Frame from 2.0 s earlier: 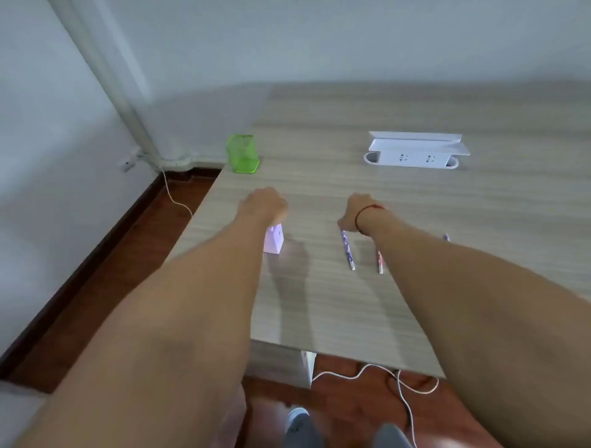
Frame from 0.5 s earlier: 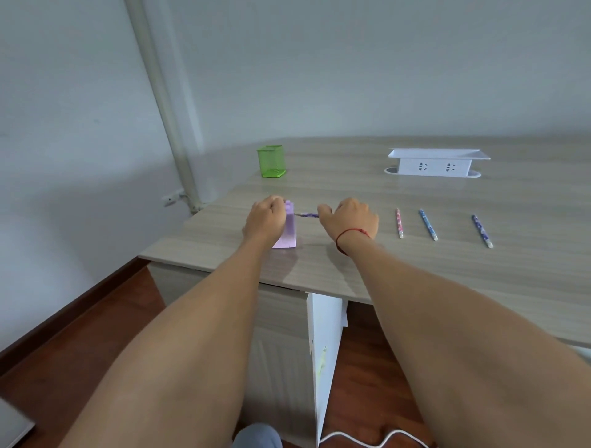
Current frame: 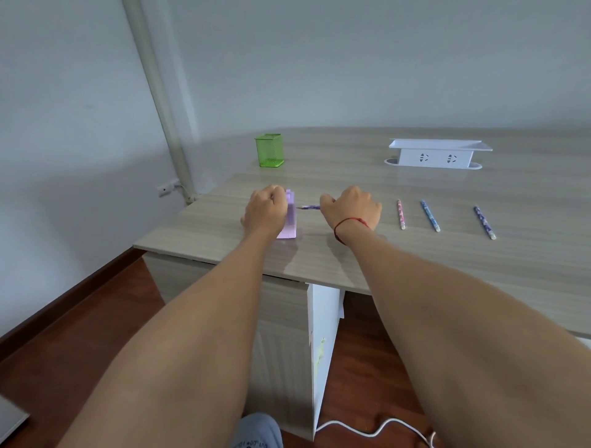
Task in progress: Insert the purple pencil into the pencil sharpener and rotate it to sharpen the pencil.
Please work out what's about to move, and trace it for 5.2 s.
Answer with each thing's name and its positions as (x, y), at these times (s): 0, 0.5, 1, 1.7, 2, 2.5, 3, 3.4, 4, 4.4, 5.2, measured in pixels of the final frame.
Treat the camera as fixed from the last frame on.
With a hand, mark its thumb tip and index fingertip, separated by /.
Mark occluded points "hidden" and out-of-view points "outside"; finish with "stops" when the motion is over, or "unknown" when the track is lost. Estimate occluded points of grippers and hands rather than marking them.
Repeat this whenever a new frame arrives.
lilac hand-crank pencil sharpener: (288, 216) (289, 215) (287, 215) (272, 215) (271, 212) (273, 208) (275, 206) (272, 205) stops
purple patterned pencil: (317, 208) (300, 207) (296, 207) (312, 195) stops
left hand: (275, 192)/(288, 198) (274, 193)/(286, 193) (274, 195)/(284, 192) (252, 235)/(261, 237) (248, 225)/(256, 236) (254, 219)/(255, 223) (249, 204)/(252, 212) (246, 183)/(244, 183) (249, 221)/(250, 225) (250, 218)/(254, 219) (247, 184)/(247, 189)
right hand: (334, 198)/(343, 211) (317, 200)/(324, 210) (309, 196)/(313, 211) (270, 231)/(266, 192) (275, 220)/(269, 191) (278, 216)/(275, 198) (283, 227)/(276, 205) (282, 222)/(275, 206) (274, 210)/(268, 186) stops

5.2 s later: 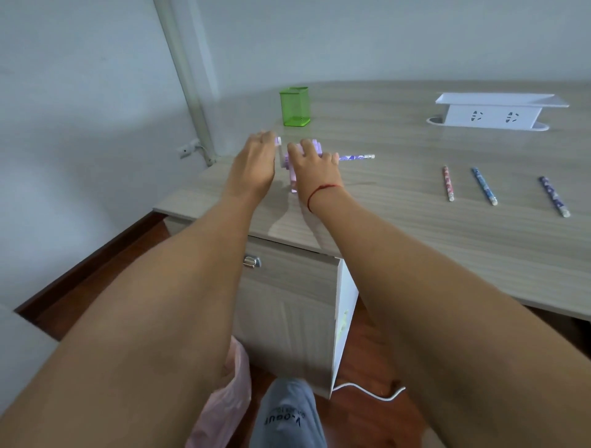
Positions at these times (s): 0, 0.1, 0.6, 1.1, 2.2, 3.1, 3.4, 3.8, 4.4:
left hand: (272, 143)/(272, 149) (270, 148)/(272, 154) (266, 173)/(270, 173) (275, 177)/(274, 177) (277, 178)/(273, 190) (271, 137)/(269, 147) (272, 175)/(270, 178) (273, 180)/(273, 185) (269, 142)/(267, 144)
right hand: (302, 175)/(296, 147) (302, 173)/(297, 146) (299, 187)/(295, 149) (299, 176)/(293, 145) (298, 174)/(291, 144) stops

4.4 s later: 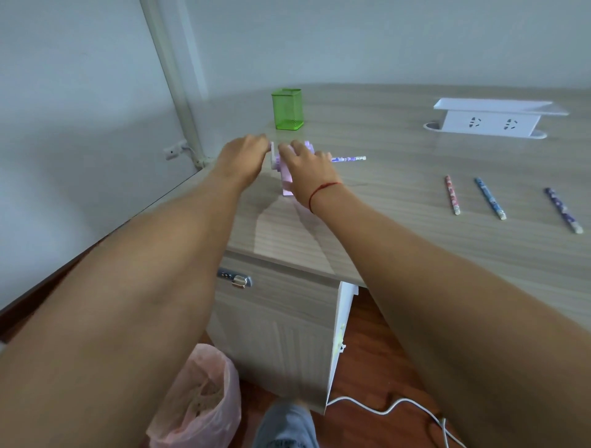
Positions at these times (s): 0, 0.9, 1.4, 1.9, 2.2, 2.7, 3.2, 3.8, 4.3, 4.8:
lilac hand-crank pencil sharpener: (289, 171) (286, 170) (286, 169) (290, 178) (290, 185) (290, 185) (289, 181) (290, 177) stops
left hand: (261, 149)/(259, 150) (268, 185)/(265, 194) (246, 157)/(257, 161) (254, 160)/(255, 157) (256, 172)/(258, 179) (264, 191)/(263, 191) (257, 152)/(248, 166) (264, 193)/(259, 200) (262, 174)/(265, 176) (266, 142)/(259, 153)
right hand: (292, 180)/(285, 146) (288, 180)/(280, 150) (285, 165)/(283, 149) (288, 167)/(287, 157) (290, 173)/(289, 163) (288, 174)/(286, 162) (287, 173)/(285, 164) (287, 167)/(285, 153) (290, 162)/(285, 152) (286, 165)/(287, 159)

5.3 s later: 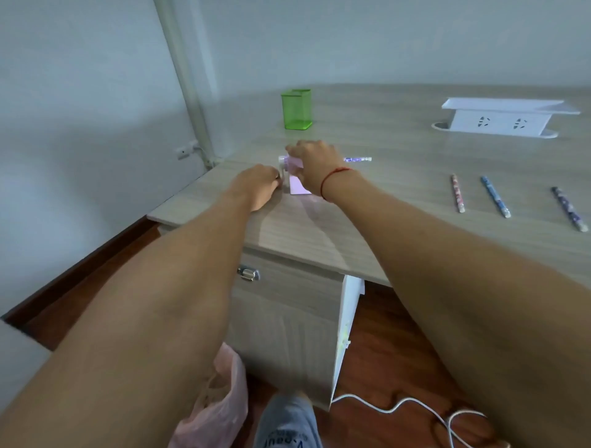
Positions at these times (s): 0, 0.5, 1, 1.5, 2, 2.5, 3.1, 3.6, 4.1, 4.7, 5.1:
lilac hand-crank pencil sharpener: (296, 175) (296, 172) (297, 172) (298, 172) (296, 172) (296, 172) (294, 171) (296, 169) (303, 167) (315, 170) (315, 172)
purple patterned pencil: (351, 160) (351, 160) (351, 160) (351, 160) (351, 160) (351, 160) (351, 160) (351, 160) (320, 155) (349, 161) (415, 162)
left hand: (274, 179)/(274, 183) (267, 152)/(264, 154) (275, 181)/(271, 185) (271, 137)/(268, 141) (267, 162)/(266, 165) (267, 163)/(269, 166) (269, 186)/(268, 186) (272, 178)/(271, 186) (290, 135)/(291, 142) (307, 146)/(315, 149) (308, 149)/(308, 166)
right hand: (291, 158)/(292, 152) (290, 160)/(293, 158) (292, 159)/(292, 152) (293, 157)/(291, 151) (291, 158)/(294, 155) (294, 157)/(291, 149) (288, 156)/(289, 151) (296, 167)/(289, 126) (331, 152)/(320, 152) (357, 159)/(350, 162) (415, 160)/(407, 162)

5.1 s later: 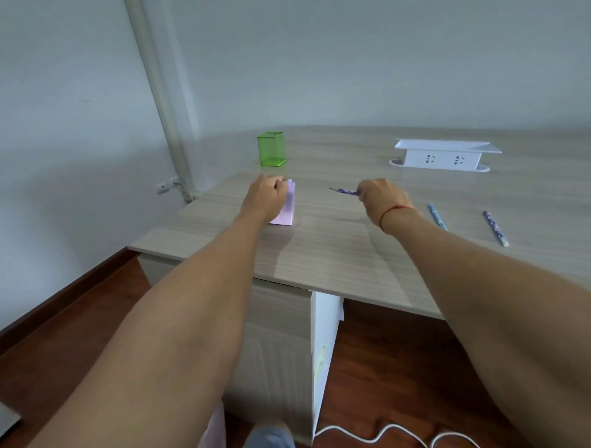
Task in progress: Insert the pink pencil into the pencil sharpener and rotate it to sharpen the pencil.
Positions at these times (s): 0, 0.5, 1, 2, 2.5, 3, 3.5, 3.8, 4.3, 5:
lilac hand-crank pencil sharpener: (285, 203) (298, 208) (299, 207) (295, 209) (282, 213) (277, 215) (262, 218) stops
purple patterned pencil: (354, 193) (383, 213) (426, 242) stops
pink patterned pencil: (407, 216) (406, 214) (405, 212) (326, 203) (307, 207) (288, 209) (309, 209) stops
left hand: (279, 183)/(279, 199) (287, 186)/(295, 189) (286, 186)/(294, 187) (285, 186)/(288, 203) (270, 189)/(272, 201) (264, 190)/(268, 198) (240, 222)/(251, 216) (233, 235)/(241, 241) (235, 231)/(237, 242) (235, 186)/(232, 195)
right hand: (369, 192)/(364, 193) (384, 215)/(383, 214) (415, 209)/(422, 212) (334, 201)/(331, 204) (311, 204)/(308, 207) (291, 200)/(290, 194) (265, 224)/(257, 188) (276, 218)/(260, 192) (258, 216)/(255, 199) (260, 213)/(256, 199)

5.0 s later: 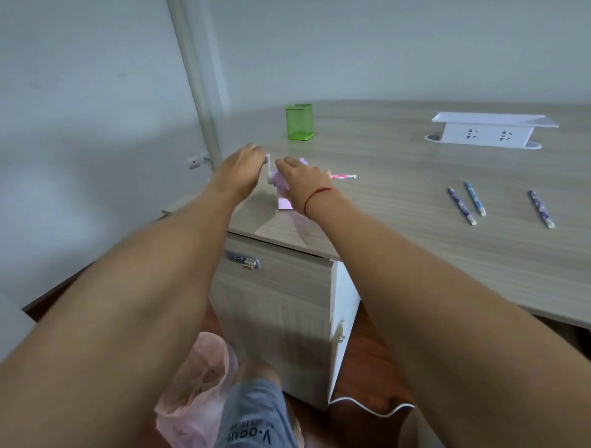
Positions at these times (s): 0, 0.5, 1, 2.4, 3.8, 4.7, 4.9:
left hand: (261, 154)/(258, 164) (251, 176)/(254, 182) (256, 197)/(256, 208) (256, 196)/(257, 205) (263, 193)/(261, 193) (262, 149)/(253, 160) (260, 157)/(254, 165)

